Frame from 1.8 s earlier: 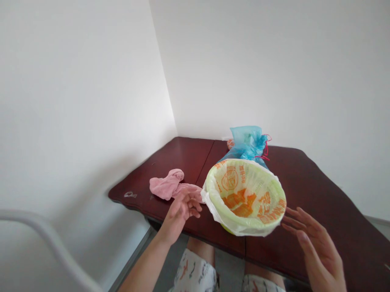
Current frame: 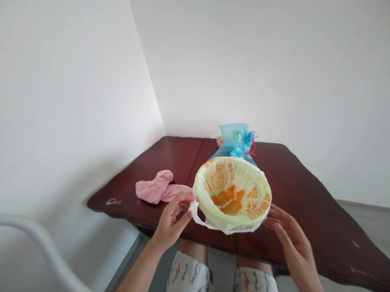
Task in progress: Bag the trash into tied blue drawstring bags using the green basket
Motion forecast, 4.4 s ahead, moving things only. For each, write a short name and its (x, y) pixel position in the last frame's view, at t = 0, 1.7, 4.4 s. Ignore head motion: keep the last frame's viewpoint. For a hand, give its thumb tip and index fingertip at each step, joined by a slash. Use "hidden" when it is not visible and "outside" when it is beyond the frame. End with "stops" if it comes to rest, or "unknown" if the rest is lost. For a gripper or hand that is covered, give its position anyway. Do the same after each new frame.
green plastic basket: (231, 200) (228, 197) (214, 206)
white plastic bag with orange print: (232, 194) (227, 196) (220, 200)
blue drawstring bag: (232, 153) (232, 153) (218, 185)
right hand: (275, 223)/(271, 208) (260, 181)/(252, 179) unknown

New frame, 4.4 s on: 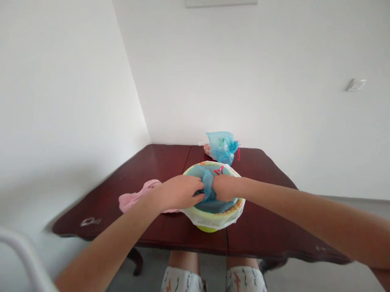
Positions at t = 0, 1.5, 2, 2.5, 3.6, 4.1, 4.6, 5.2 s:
white plastic bag with orange print: (212, 204) (212, 204) (212, 200) (218, 194) (214, 199) (213, 199) (213, 200) (215, 195)
blue drawstring bag: (210, 188) (211, 191) (217, 188) (217, 188) (225, 191) (221, 192) (217, 194) (216, 192)

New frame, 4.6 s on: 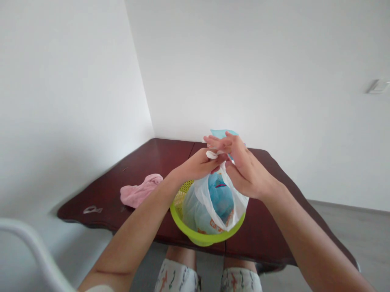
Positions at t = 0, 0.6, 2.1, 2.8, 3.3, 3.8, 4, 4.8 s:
green plastic basket: (207, 217) (207, 217) (207, 217) (207, 217) (207, 217) (216, 220) (219, 205) (221, 204)
white plastic bag with orange print: (214, 201) (216, 196) (215, 200) (213, 196) (210, 201) (213, 202) (251, 151) (247, 168)
left hand: (231, 158)/(218, 168) (224, 149)/(226, 151) (221, 170)/(218, 161) (170, 192)/(179, 191) (177, 224)/(181, 212) (186, 231)/(182, 218) (189, 223)/(185, 211) (155, 200)/(143, 187)
right hand: (225, 164)/(209, 147) (221, 145)/(229, 150) (216, 155)/(216, 167) (242, 157)/(245, 171) (219, 196)/(213, 166) (216, 184)/(209, 173) (264, 131)/(268, 133) (248, 160)/(250, 156)

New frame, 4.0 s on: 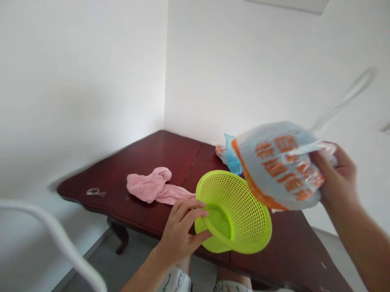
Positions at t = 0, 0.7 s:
white plastic bag with orange print: (282, 166) (256, 180)
left hand: (212, 229)/(207, 215) (161, 194)/(151, 178)
right hand: (308, 150)/(308, 152) (259, 172)/(261, 169)

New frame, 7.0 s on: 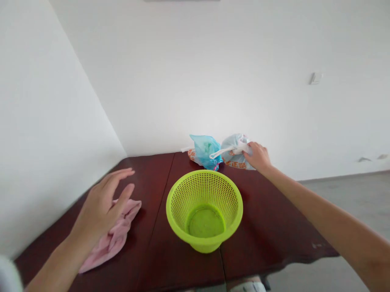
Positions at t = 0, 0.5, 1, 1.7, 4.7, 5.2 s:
white plastic bag with orange print: (239, 152) (251, 136) (283, 169) (300, 178) (264, 184) (264, 184)
blue drawstring bag: (206, 152) (206, 152) (206, 152) (206, 152) hidden (228, 150)
left hand: (134, 187)/(135, 174) (248, 159)/(255, 137) (273, 171)/(272, 148) (225, 194)/(226, 181) (146, 200)/(154, 199) (205, 186)/(206, 182)
right hand: (245, 152)/(246, 149) (268, 145)/(252, 136) (301, 157)/(304, 140) (318, 165)/(321, 160) unknown

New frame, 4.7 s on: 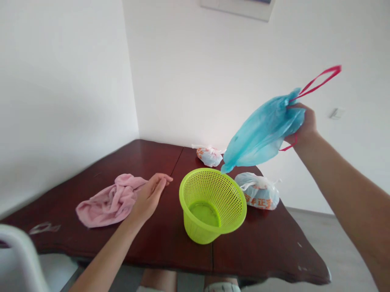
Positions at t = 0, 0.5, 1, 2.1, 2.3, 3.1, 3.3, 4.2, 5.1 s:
blue drawstring bag: hidden (266, 166) (270, 206) (235, 207) (235, 205) (231, 207) (230, 202) (249, 208) (224, 207)
left hand: (165, 180)/(169, 181) (221, 182)/(219, 179) (209, 162)/(199, 165) (239, 196)/(225, 183) (229, 185)/(218, 182) (233, 186)/(218, 191) (227, 179)/(213, 183) (181, 159)/(183, 161) (203, 187)/(206, 189)

